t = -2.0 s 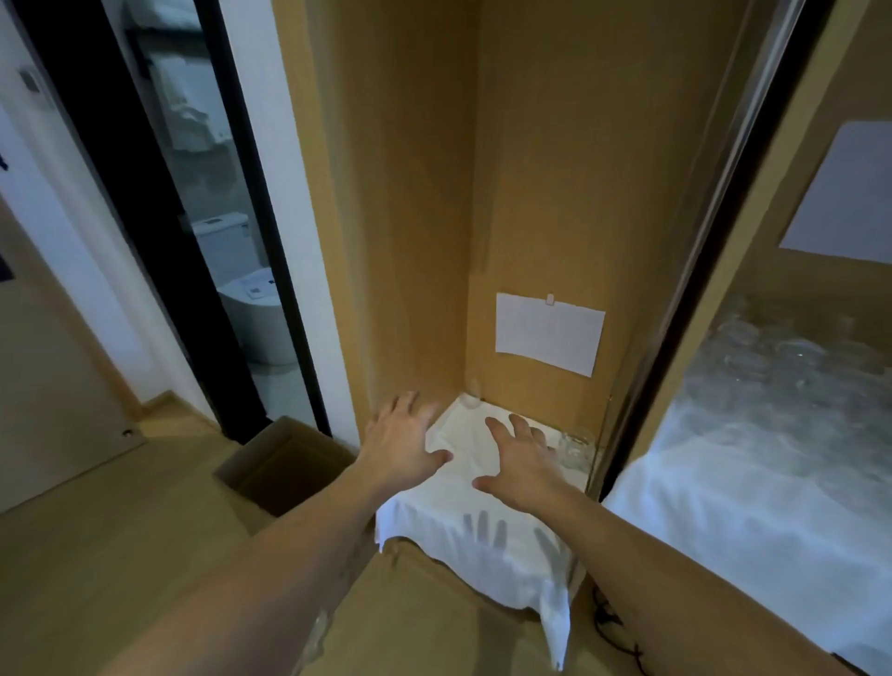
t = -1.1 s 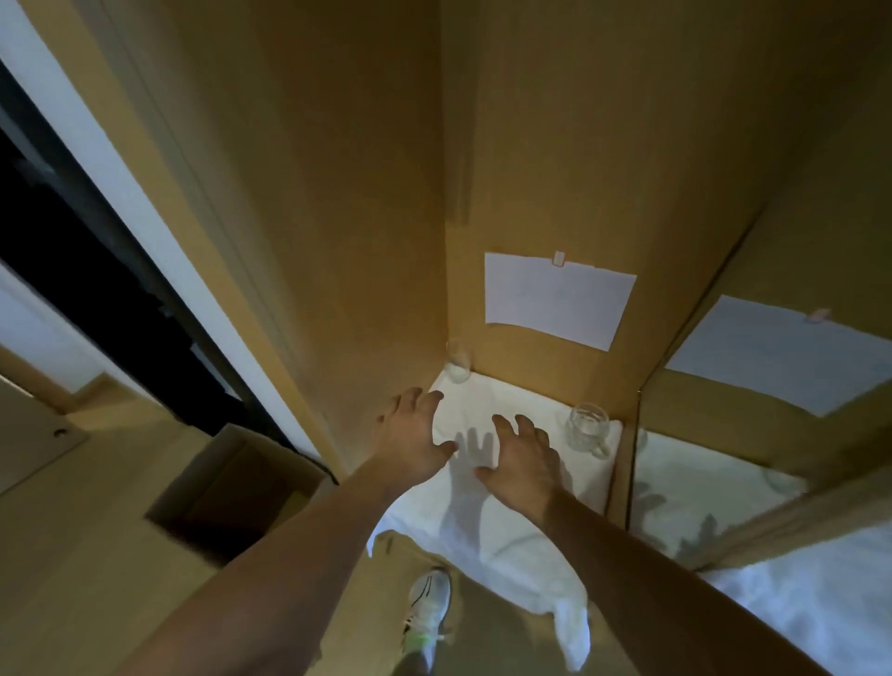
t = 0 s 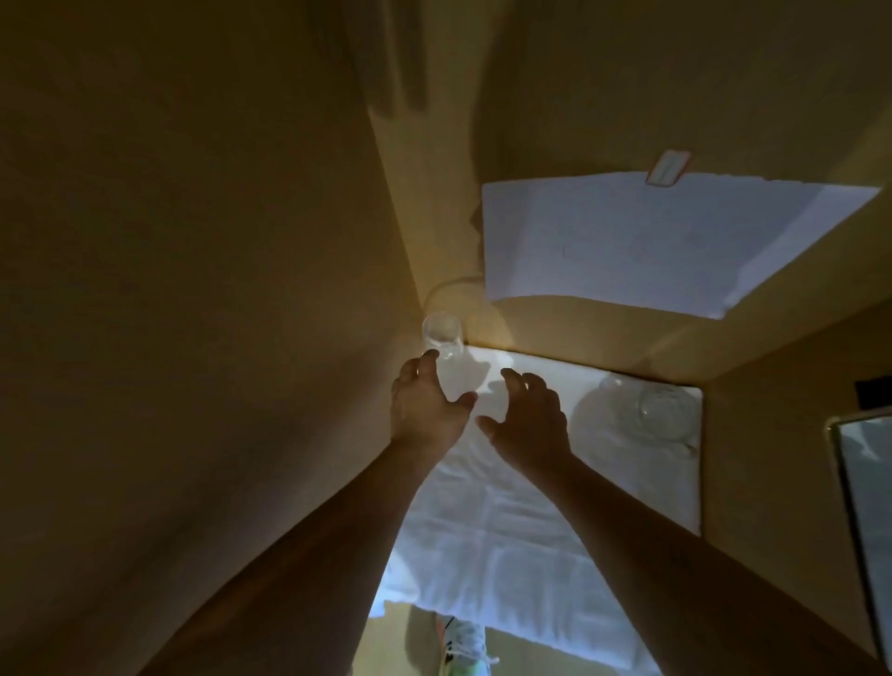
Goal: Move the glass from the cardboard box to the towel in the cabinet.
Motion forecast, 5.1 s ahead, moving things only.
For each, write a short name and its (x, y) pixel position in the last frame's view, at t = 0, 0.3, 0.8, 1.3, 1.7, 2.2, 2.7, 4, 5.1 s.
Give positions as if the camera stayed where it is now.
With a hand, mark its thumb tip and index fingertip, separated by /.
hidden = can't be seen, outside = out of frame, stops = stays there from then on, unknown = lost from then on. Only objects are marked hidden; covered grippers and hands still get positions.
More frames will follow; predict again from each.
tall clear drinking glass: (443, 336) (443, 336) (448, 336) (491, 363) (570, 394) (597, 413) (599, 422) (572, 406) hidden
dimpled glass mug with handle: (665, 415) (665, 415) (665, 415) (665, 415) (665, 415) (665, 415) (660, 419) (714, 436) hidden
left hand: (474, 395)/(438, 358) (457, 377)/(423, 346) (472, 351)/(435, 331) (515, 381)/(485, 351) (597, 420)/(567, 381) (624, 439)/(598, 393) (624, 455)/(606, 407) (674, 548)/(583, 410) unknown
right hand: (478, 414)/(508, 367) (478, 394)/(505, 357) (482, 406)/(506, 373) (529, 417)/(556, 386) (608, 433)/(641, 411) (653, 457)/(702, 436) (629, 454)/(660, 452) (669, 489)/(695, 470) unknown

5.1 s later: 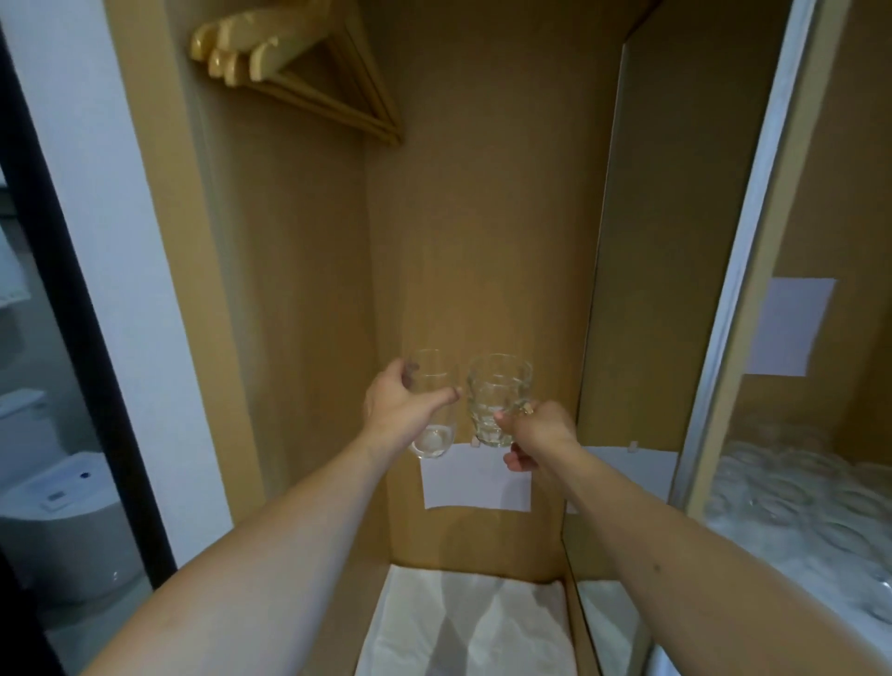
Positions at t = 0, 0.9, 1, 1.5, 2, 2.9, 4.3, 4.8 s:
tall clear drinking glass: (431, 404) (476, 457) (494, 475) (687, 554) outside outside outside outside
dimpled glass mug with handle: (499, 399) (568, 463) (592, 479) (839, 584) outside outside outside outside
left hand: (464, 387)/(425, 370) (519, 444)/(483, 400) (539, 461)/(506, 416) (772, 554)/(694, 487) outside outside outside/(878, 534) outside/(887, 547)
right hand: (494, 414)/(511, 420) (554, 484)/(571, 502) (578, 500)/(599, 520) (829, 619)/(865, 653) outside outside outside outside

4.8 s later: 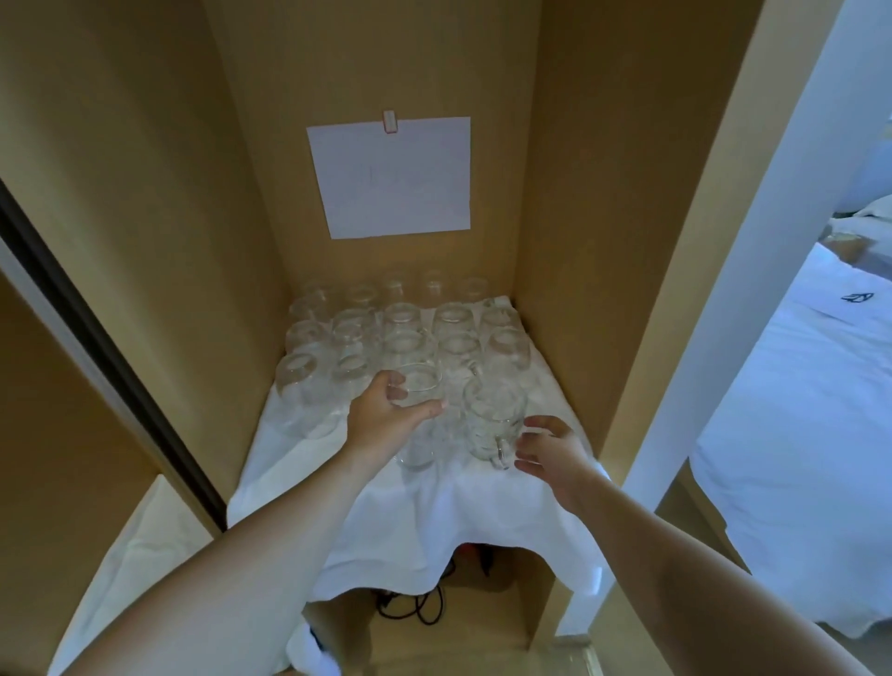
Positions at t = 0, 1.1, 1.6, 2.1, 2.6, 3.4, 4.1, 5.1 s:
tall clear drinking glass: (415, 417) (408, 420) (394, 427) (393, 428) (388, 415) (340, 405) (300, 420) (325, 411)
dimpled glass mug with handle: (493, 417) (494, 415) (471, 423) (467, 410) (466, 412) (477, 406) stops
left hand: (446, 398)/(409, 382) (431, 404)/(397, 387) (418, 413)/(385, 394) (418, 413)/(389, 392) (408, 395)/(376, 387) (315, 403)/(277, 388) (257, 426)/(263, 388) (294, 334)/(299, 306)
right hand: (520, 445)/(524, 427) (503, 449)/(512, 385) (482, 450)/(475, 374) (473, 435)/(477, 362) (443, 420)/(462, 350) (365, 429)/(370, 372) (320, 424)/(303, 378) (320, 360)/(333, 325)

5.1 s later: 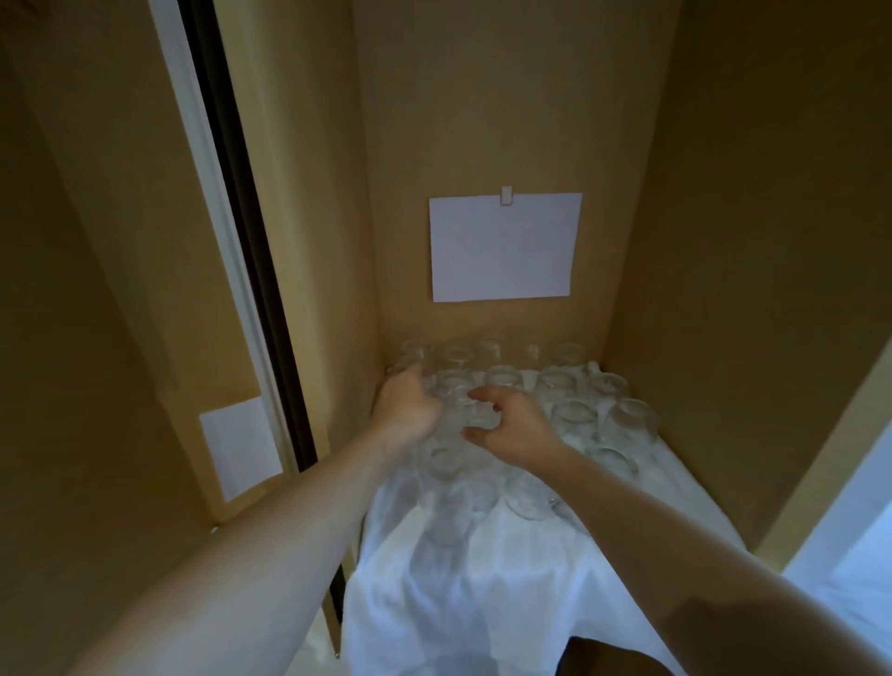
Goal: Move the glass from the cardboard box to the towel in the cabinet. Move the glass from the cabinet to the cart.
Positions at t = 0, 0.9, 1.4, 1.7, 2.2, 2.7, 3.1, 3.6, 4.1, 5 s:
tall clear drinking glass: (415, 354) (415, 354) (418, 349) (418, 352) (414, 327) (424, 268) (444, 244) (503, 235) (638, 272) outside
dimpled glass mug with handle: (457, 358) (457, 358) (449, 355) (448, 359) (448, 339) (468, 295) (534, 253) (626, 277) (811, 312) hidden
left hand: (434, 398)/(434, 369) (434, 351)/(421, 337) (438, 357)/(415, 334) (438, 368)/(420, 345) (423, 340)/(417, 316) (437, 286)/(420, 252) (483, 248)/(429, 227) (545, 263)/(459, 245) (683, 304)/(602, 284) unknown
right hand: (462, 427)/(468, 389) (463, 358)/(461, 338) (457, 367)/(448, 358) (462, 376)/(442, 363) (451, 353)/(432, 328) (471, 303)/(460, 260) (526, 266)/(556, 219) (640, 280)/(672, 287) (842, 339)/(796, 313) unknown

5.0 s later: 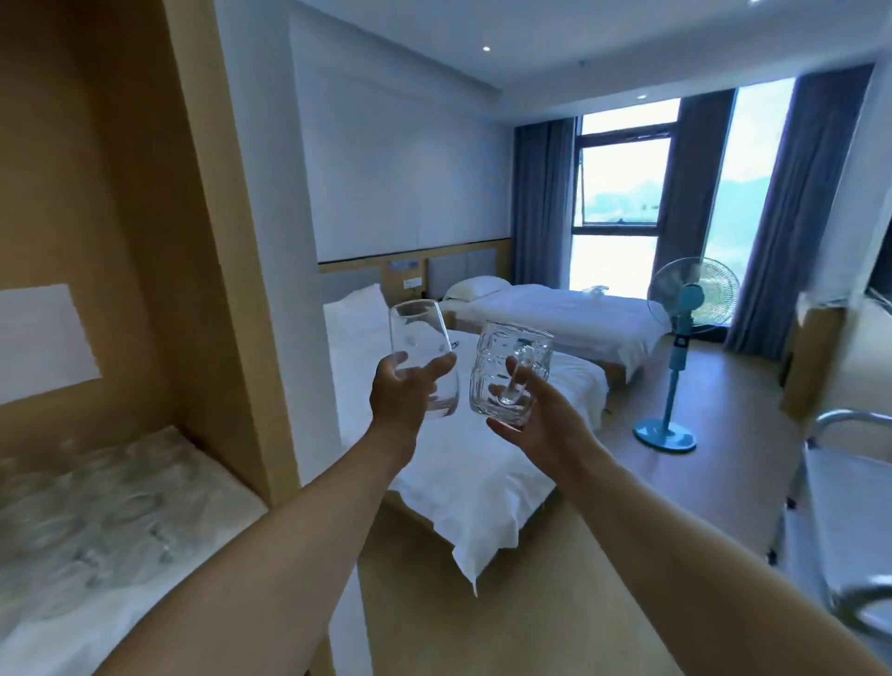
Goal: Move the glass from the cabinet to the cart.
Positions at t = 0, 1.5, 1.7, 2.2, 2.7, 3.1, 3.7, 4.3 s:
tall clear drinking glass: (424, 358) (643, 349) (659, 340) (700, 334) (749, 332) (778, 346) (832, 387) outside
dimpled glass mug with handle: (510, 372) (694, 383) (709, 373) (747, 367) (789, 368) (809, 387) (864, 435) outside
left hand: (451, 350)/(411, 351) (659, 353)/(639, 342) (676, 343)/(656, 334) (715, 337)/(697, 330) (761, 334)/(751, 331) (782, 348)/(779, 348) (840, 385)/(837, 388) outside
right hand: (500, 372)/(494, 369) (664, 358)/(688, 363) (685, 349)/(701, 353) (726, 345)/(739, 345) (760, 341)/(778, 344) (775, 353)/(795, 365) (834, 397)/(856, 408) outside

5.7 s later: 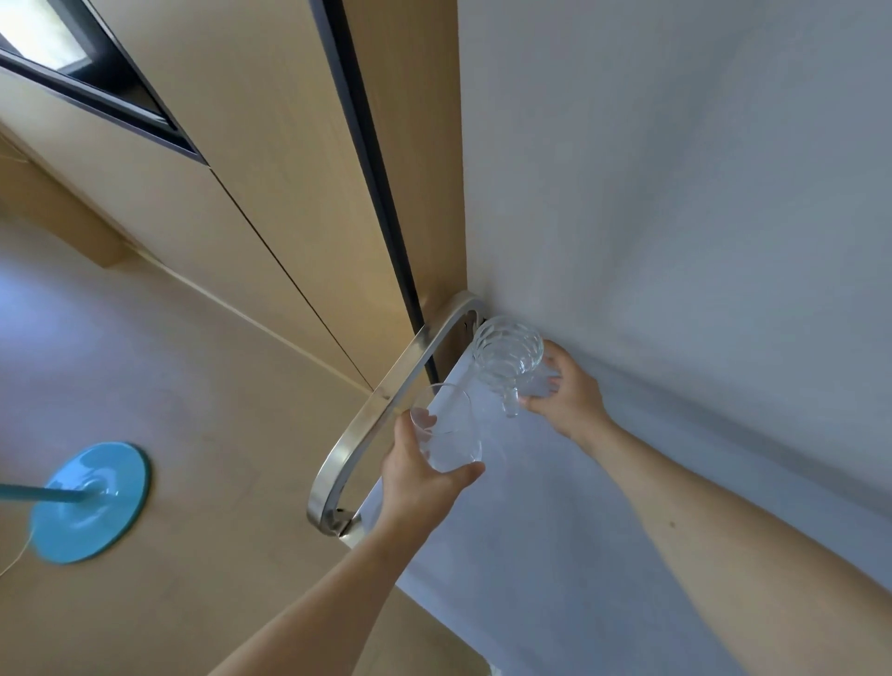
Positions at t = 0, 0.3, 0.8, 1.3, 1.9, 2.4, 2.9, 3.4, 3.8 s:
tall clear drinking glass: (447, 429) (430, 464) (317, 649) outside (428, 659) (455, 587) (464, 532) (479, 469) (487, 431)
left hand: (481, 465)/(435, 422) (464, 511)/(414, 454) outside/(304, 636) outside outside/(419, 643) (473, 623)/(447, 571) (483, 557)/(456, 511) (495, 490)/(472, 456) (503, 451)/(480, 422)
right hand: (516, 401)/(535, 347) (529, 447)/(557, 382) outside/(484, 611) outside outside/(512, 643) (495, 621)/(529, 584) (499, 549)/(527, 517) (494, 510)/(517, 481) (495, 509)/(512, 485)

